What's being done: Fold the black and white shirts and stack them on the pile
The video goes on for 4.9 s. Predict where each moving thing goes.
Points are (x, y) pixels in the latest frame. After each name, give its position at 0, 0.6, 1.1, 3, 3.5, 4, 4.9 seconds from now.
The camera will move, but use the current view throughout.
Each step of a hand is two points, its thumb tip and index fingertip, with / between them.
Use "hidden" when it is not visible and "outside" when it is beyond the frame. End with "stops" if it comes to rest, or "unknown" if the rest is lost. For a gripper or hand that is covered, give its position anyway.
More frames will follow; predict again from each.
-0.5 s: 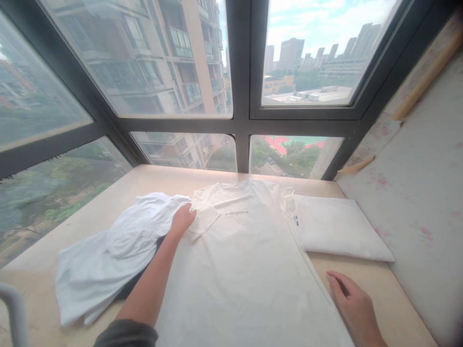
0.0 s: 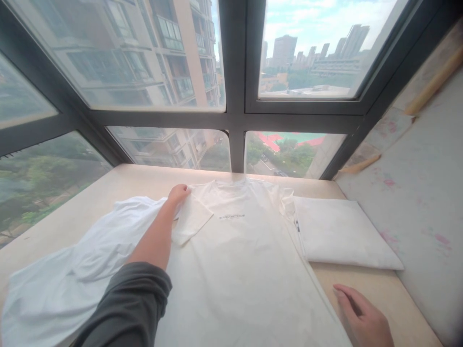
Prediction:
cream-white T-shirt with small print: (239, 260) (235, 268) (226, 266) (255, 275) (255, 288) (260, 304) (249, 303)
left hand: (193, 190)/(188, 191) (168, 243)/(176, 231) (170, 237)/(173, 236) unknown
right hand: (340, 295)/(336, 291) (339, 289)/(335, 284) (198, 198)/(198, 195) (226, 189)/(230, 186) (234, 227)/(232, 221) (236, 240)/(232, 227) outside/(311, 331)

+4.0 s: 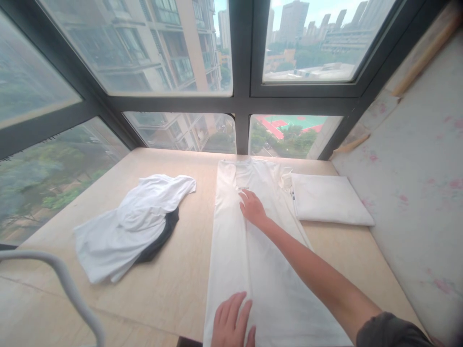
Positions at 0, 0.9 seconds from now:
left hand: (247, 325)/(252, 304) (234, 323)/(236, 295)
right hand: (242, 206)/(238, 196) (305, 284)/(296, 261)

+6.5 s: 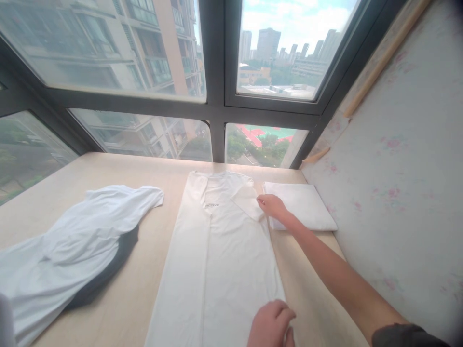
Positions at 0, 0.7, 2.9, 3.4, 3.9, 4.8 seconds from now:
cream-white T-shirt with small print: (221, 253) (220, 240) (211, 256) (209, 260) (209, 260) (222, 250)
left hand: (288, 332)/(297, 319) (273, 232)/(268, 216) unknown
right hand: (261, 202)/(258, 205) (248, 177)/(248, 174) (225, 180)/(227, 177) (226, 196)/(225, 188) (226, 243)/(226, 229) (245, 274)/(239, 256)

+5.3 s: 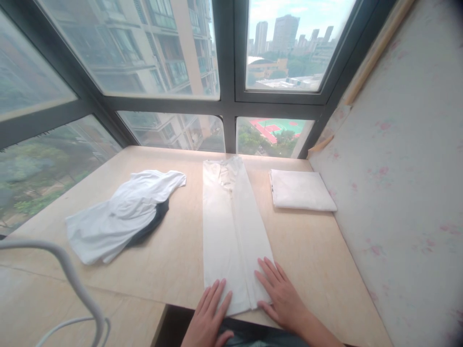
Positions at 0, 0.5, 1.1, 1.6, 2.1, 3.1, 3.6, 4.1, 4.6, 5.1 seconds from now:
cream-white T-shirt with small print: (233, 229) (235, 236) (236, 236) (235, 240) (237, 247) (233, 221) (237, 236) (242, 249) stops
left hand: (229, 322)/(234, 293) (218, 323)/(232, 305) (228, 326)/(235, 309) (207, 329)/(219, 322) unknown
right hand: (262, 303)/(255, 275) (274, 320)/(258, 296) (273, 312)/(261, 307) (282, 312)/(270, 313) (289, 300)/(281, 306) (239, 218)/(235, 208) (244, 239)/(238, 225) (250, 233)/(246, 221) (238, 217)/(237, 205) (247, 221)/(239, 211)

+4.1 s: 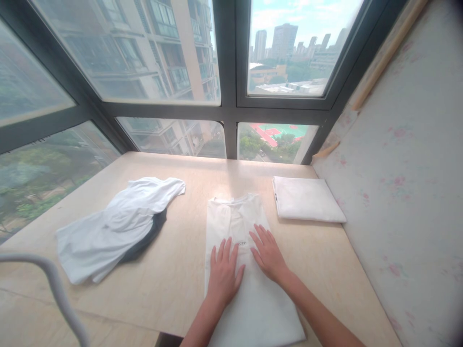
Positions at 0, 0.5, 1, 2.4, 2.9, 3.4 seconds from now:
left hand: (240, 263)/(238, 243) (235, 235)/(232, 220) (231, 235)/(231, 222) (226, 333)/(241, 323) unknown
right hand: (254, 247)/(249, 233) (241, 228)/(239, 215) (250, 232)/(241, 221) (283, 328)/(267, 321) (304, 321)/(286, 316) (316, 299)/(302, 293)

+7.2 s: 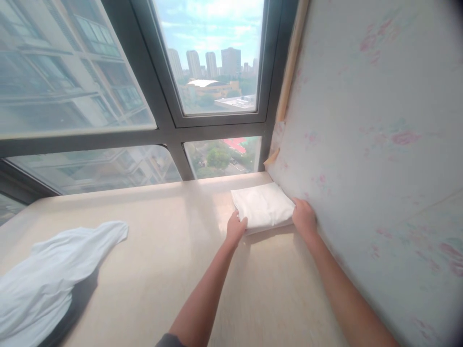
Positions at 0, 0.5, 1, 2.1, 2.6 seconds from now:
bluish-white shirt: (47, 275) (47, 275) (47, 275) (3, 340) outside
left hand: (246, 219)/(244, 214) (224, 256)/(228, 252) (103, 297)/(95, 289) outside outside
right hand: (298, 209)/(294, 200) (286, 235)/(290, 222) (283, 268)/(280, 252) (281, 265)/(279, 252) (280, 264)/(278, 251)

